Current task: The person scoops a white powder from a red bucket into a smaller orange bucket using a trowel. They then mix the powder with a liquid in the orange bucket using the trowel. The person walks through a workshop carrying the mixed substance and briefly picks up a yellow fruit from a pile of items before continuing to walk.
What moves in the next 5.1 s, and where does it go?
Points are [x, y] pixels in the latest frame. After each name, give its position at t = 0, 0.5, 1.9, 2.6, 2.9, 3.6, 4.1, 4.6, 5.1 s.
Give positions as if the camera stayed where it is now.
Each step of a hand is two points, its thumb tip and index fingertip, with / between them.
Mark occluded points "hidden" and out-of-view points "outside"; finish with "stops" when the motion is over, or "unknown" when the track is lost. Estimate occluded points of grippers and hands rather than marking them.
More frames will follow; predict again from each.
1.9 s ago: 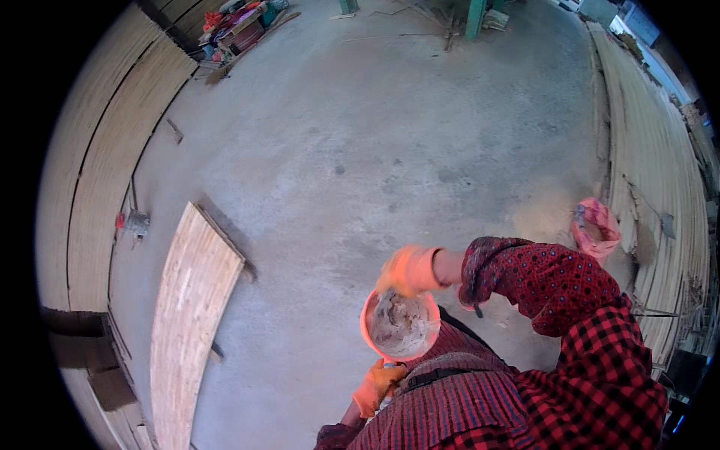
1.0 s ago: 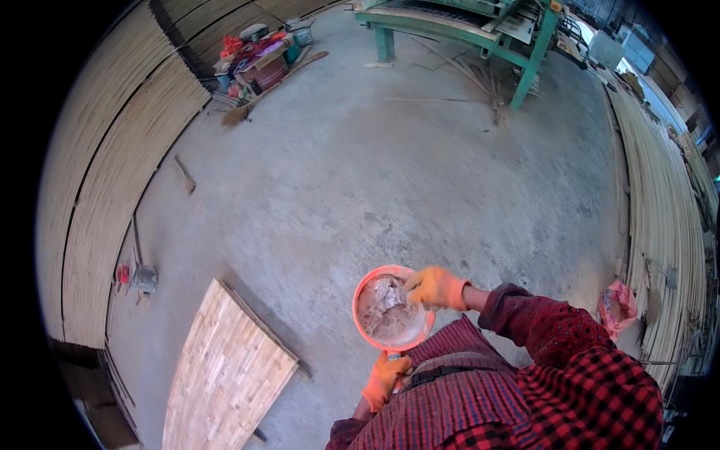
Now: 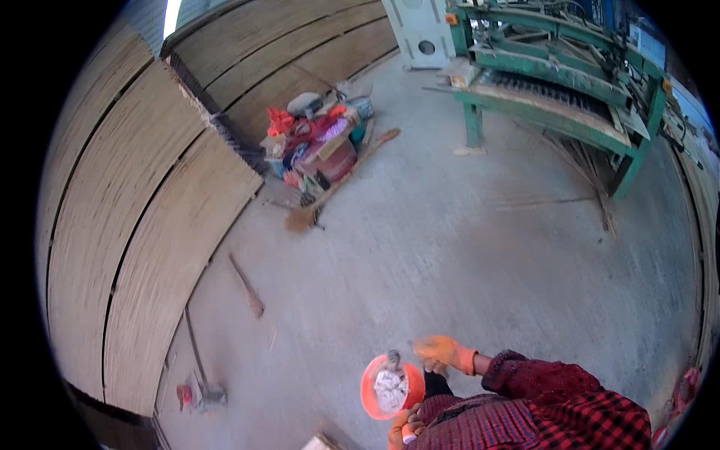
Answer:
small orange bucket with handle: [391, 387] [345, 209] [372, 111] [350, 115] [348, 114] [353, 118] stops
small metal trowel: [393, 362] [370, 196] [378, 104] [357, 107] [356, 105] [362, 109] stops
red striped cloth: [302, 137] [302, 137] [302, 137] [292, 128] stops
orange plastic bag of fruit: hidden hidden [306, 125] [306, 125] [306, 125] [307, 131] [307, 137] stops
orange work glove: [402, 431] [333, 251] [353, 128] [335, 126] stops
left hand: [406, 408]/[416, 402] [350, 234]/[356, 241] [306, 143]/[310, 145] [288, 129]/[289, 129] [286, 134]/[291, 139] [306, 140]/[305, 141] [302, 143]/[302, 146] [302, 146]/[303, 147] [303, 149]/[302, 150]
right hand: [425, 353]/[417, 355] [346, 233]/[347, 244] [366, 118]/[364, 121] [345, 117]/[344, 120] stops

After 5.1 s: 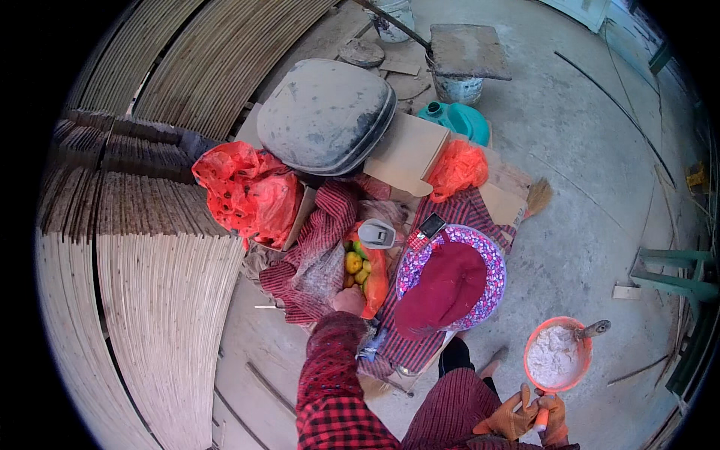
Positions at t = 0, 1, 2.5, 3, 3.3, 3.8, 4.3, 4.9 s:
small orange bucket with handle: [558, 355] [555, 356] [552, 371] [550, 361] [550, 363] [551, 371] [549, 374] [558, 410]
small metal trowel: [591, 331] [586, 333] [586, 353] [584, 335] [584, 338] [584, 351] [584, 354] [588, 399]
orange plastic bag of fruit: [366, 270] [378, 264] [370, 273] [370, 273] [370, 273] [370, 272] [371, 266] [396, 268]
yellow fruit: hidden hidden [414, 345] [396, 348] [368, 326] [390, 320] [403, 278] hidden
orange work glove: [509, 417] [507, 418] [499, 423] [504, 422] [503, 421] [499, 421] [497, 423] [506, 445]
left hand: [360, 294]/[356, 291] [346, 281]/[346, 277] [416, 348]/[407, 340] [396, 346]/[393, 329] [364, 318]/[358, 306] [382, 312]/[385, 303] [403, 272]/[405, 261] [471, 268]/[460, 264]
right hand: [545, 400]/[540, 391] [539, 402]/[533, 393] [535, 413]/[530, 405] [537, 409]/[533, 400] [537, 408]/[532, 400] [535, 412]/[529, 405] [530, 415]/[525, 409] [531, 443]/[527, 430]

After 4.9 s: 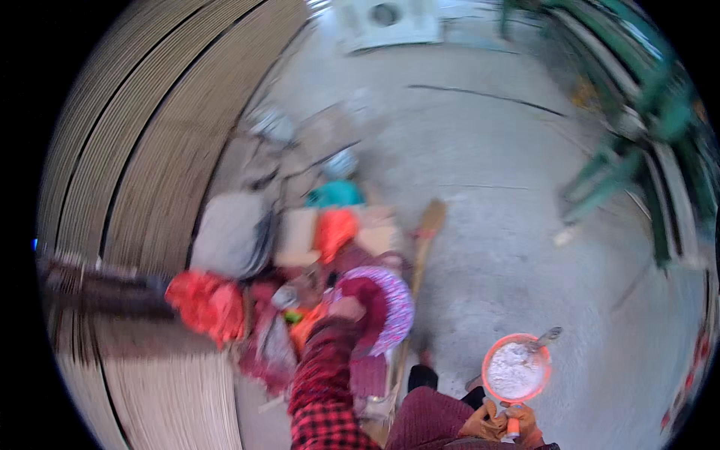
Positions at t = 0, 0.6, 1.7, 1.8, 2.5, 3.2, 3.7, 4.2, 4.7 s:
small orange bucket with handle: [516, 369] [564, 360] [652, 375] [656, 372] [691, 330] [714, 277] [710, 228] hidden hidden
small metal trowel: [542, 342] [588, 362] [653, 388] [658, 385] [693, 338] [717, 280] [712, 226] hidden hidden
yellow fruit: hidden hidden hidden hidden hidden [714, 224] [702, 183] [687, 145] hidden
orange work glove: [485, 423] [524, 382] hidden hidden hidden hidden hidden hidden hidden
left hand: [360, 302]/[355, 304] [595, 301]/[589, 305] [696, 285]/[693, 285] [697, 283]/[694, 284] [709, 252]/[707, 254] [714, 221]/[713, 223] [703, 181]/[701, 183] [686, 143]/[686, 145] [659, 95]/[660, 97]
right hand: [508, 410]/[500, 401] [542, 394]/[540, 385] [650, 372]/[648, 372] [654, 370]/[651, 370] [692, 324]/[689, 325] [713, 276]/[712, 276] [712, 233]/[711, 234] unknown

